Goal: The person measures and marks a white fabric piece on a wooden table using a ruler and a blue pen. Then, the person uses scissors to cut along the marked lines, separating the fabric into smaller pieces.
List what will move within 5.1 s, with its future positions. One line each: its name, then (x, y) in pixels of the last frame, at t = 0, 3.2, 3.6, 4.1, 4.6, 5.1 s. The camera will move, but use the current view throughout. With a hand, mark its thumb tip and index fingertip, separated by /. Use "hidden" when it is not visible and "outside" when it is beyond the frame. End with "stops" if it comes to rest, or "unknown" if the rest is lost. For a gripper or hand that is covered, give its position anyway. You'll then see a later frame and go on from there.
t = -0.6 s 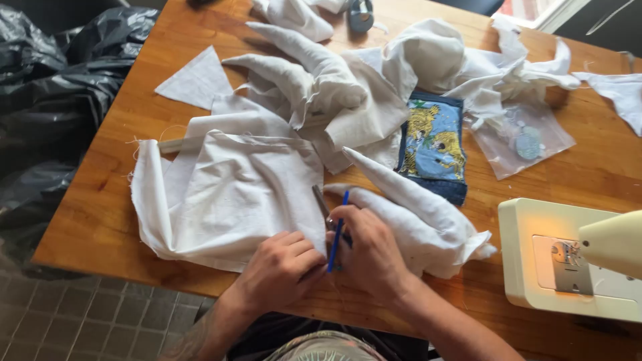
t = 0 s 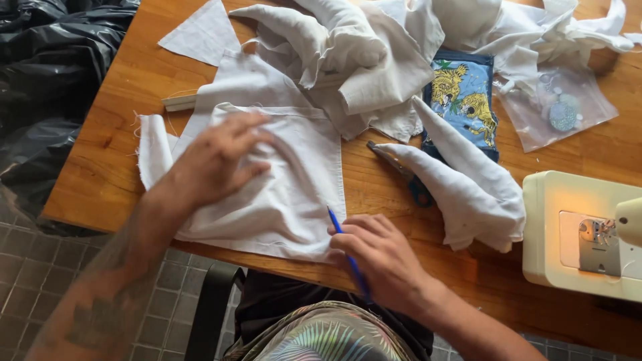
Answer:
large white fabric piece: (259, 180) (267, 156) (271, 153) (273, 158) (276, 144) (276, 144)
white triangular ruler: (185, 102) (185, 102) (185, 102) (196, 90) outside (302, 201)
blue pen: (348, 255) (279, 26) (349, 200) (365, 222) (373, 218) (415, 216)
left hand: (267, 169)/(273, 147) (200, 309)/(194, 300) (303, 227)/(285, 155) (187, 83)/(182, 79) (153, 141)/(154, 142) (240, 189)/(240, 190)
right hand: (326, 258)/(332, 248) (289, 46)/(300, 60) (329, 223)/(339, 183) (339, 237)/(355, 201) (341, 241)/(364, 202) (404, 217)/(390, 208)

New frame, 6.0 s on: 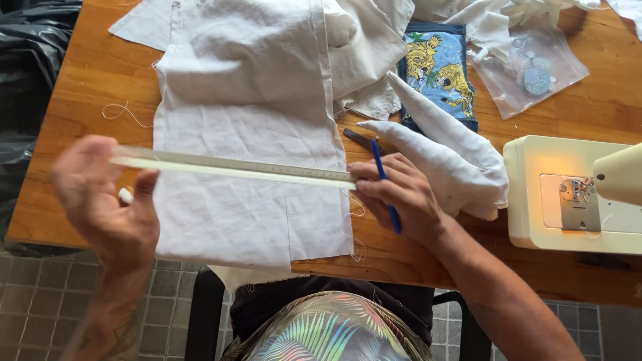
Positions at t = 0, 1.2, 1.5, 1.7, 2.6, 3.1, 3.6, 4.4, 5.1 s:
white triangular ruler: (233, 167) (245, 151) (245, 153) (243, 153) (243, 152) (245, 149) (245, 152) (219, 206) (230, 217)
blue pen: (386, 186) (376, 147) (376, 147) (375, 147) (375, 135) (383, 139) (318, 146) (367, 184) (370, 194)
left hand: (158, 170)/(113, 152) (269, 146)/(270, 144) (271, 147)/(268, 147) (258, 146)/(253, 145) (256, 145)/(251, 146) (257, 144)/(253, 144) (257, 143)/(253, 144) (241, 195)/(235, 197) (247, 200)/(243, 202)
right hand: (355, 192)/(361, 192) (352, 153)/(352, 145) (353, 146)/(353, 144) (352, 145)/(352, 143) (363, 124)/(353, 110) (368, 133)/(353, 119) (301, 153)/(295, 145) (349, 192)/(336, 175) (352, 197)/(344, 188)

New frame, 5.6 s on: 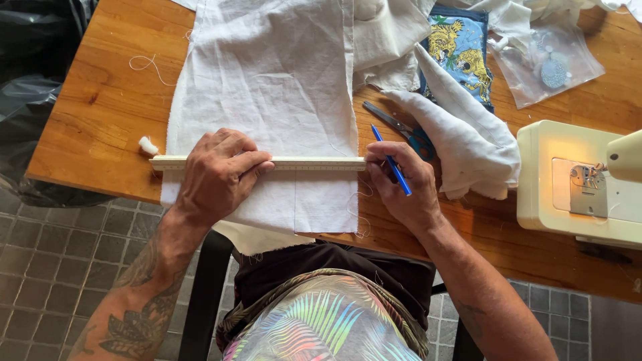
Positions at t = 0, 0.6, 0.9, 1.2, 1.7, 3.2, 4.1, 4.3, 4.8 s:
white triangular ruler: (258, 163) (259, 164) (259, 163) (257, 163) (257, 162) (260, 163) (267, 105) (266, 96) (265, 98)
blue pen: (391, 159) (392, 161) (404, 170) (401, 171) (401, 170) (390, 159) (384, 104) (384, 97) (383, 97)
left hand: (270, 158)/(266, 160) (270, 158)/(267, 160) (270, 157)/(266, 160) (270, 157)/(267, 160) (269, 156)/(265, 160) (270, 157)/(267, 158) (272, 102)/(270, 100) (272, 95)/(270, 92) (273, 95)/(269, 94)
right hand: (371, 163)/(368, 147) (373, 159)/(372, 144) (383, 170)/(371, 166) (384, 171)/(378, 167) (384, 172)/(379, 167) (369, 166)/(369, 147) (369, 114)/(368, 92) (369, 105)/(369, 88) (367, 101)/(367, 88)

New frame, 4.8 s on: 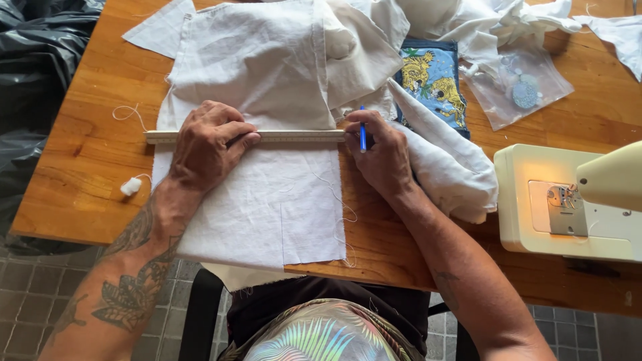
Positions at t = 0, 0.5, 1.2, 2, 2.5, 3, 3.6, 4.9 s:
white triangular ruler: (248, 137) (244, 137) (243, 135) (243, 135) (248, 184) (258, 225) (271, 225) (272, 220)
blue pen: (362, 129) (369, 123) (316, 137) (315, 137) (369, 145) (327, 245) stops
left hand: (256, 133)/(252, 132) (255, 134)/(251, 133) (256, 132)/(252, 132) (257, 132)/(252, 132) (252, 183)/(245, 185) (264, 212)/(254, 224) (268, 269)/(278, 192) (271, 266)/(273, 181)
right hand: (347, 133)/(346, 121) (348, 122)/(337, 113) (298, 142)/(292, 136) (297, 143)/(291, 138) (339, 142)/(331, 136) (313, 241)/(301, 228) (316, 243)/(305, 233) (314, 241)/(307, 231)

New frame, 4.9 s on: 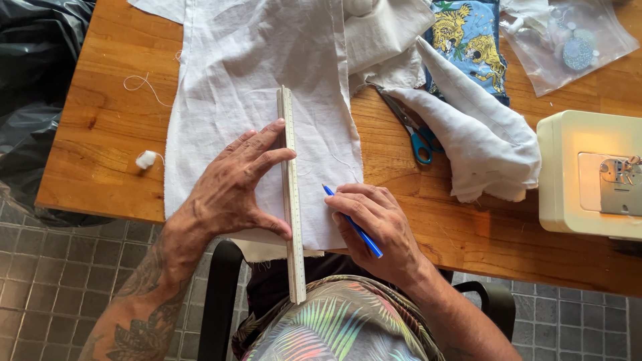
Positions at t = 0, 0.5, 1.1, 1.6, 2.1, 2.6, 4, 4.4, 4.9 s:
white triangular ruler: (291, 194) (291, 192) (289, 194) (289, 193) (291, 193) (291, 193) (295, 192) (295, 193) (292, 178)
blue pen: (352, 221) (349, 199) (320, 128) (323, 158) (373, 172) (347, 77) (350, 187) stops
left hand: (290, 241)/(292, 153) (291, 241)/(291, 155) (291, 241)/(292, 153) (291, 241)/(292, 151) (288, 237)/(281, 131) (220, 76)/(202, 77) (294, 207)/(305, 181) (293, 223)/(300, 158) (292, 215)/(298, 145)
right hand: (336, 216)/(328, 205) (330, 194)/(337, 183) (309, 131)/(308, 124) (309, 163)/(309, 156) (358, 175)/(348, 171) (344, 91)/(339, 82) (332, 210)/(333, 187) stops

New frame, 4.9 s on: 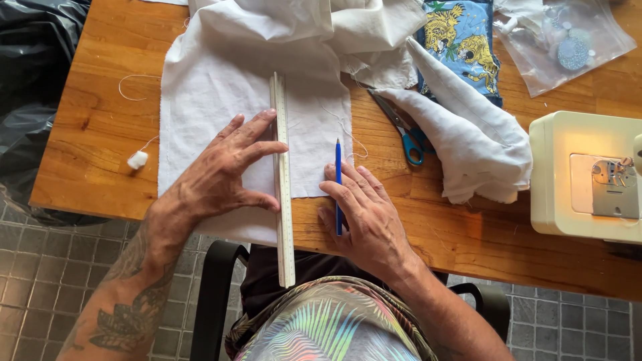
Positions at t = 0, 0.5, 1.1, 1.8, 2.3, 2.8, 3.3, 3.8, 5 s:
large white fabric piece: (256, 102) (256, 102) (256, 102) (256, 102) (256, 102) (256, 102) (231, 108) (235, 109) (241, 111)
white triangular ruler: (282, 179) (282, 169) (280, 170) (281, 170) (279, 170) (279, 170) (254, 182) (294, 192) (325, 185)
blue pen: (338, 187) (338, 188) (346, 172) (322, 70) (313, 74) (314, 72) (358, 99) (330, 62) (386, 108)
left hand: (282, 216)/(288, 146) (280, 203)/(287, 134) (282, 204)/(287, 137) (280, 203)/(287, 139) (280, 203)/(285, 139) (279, 203)/(285, 139) (253, 213)/(256, 152) (292, 218)/(301, 160) (323, 218)/(329, 156)
right hand: (321, 209)/(321, 186) (321, 209)/(321, 186) (331, 176)/(326, 150) (295, 62)/(302, 72) (292, 65)/(299, 79) (293, 65)/(299, 78) (342, 92)/(335, 84) (312, 81)/(321, 60) (367, 98)/(367, 85)

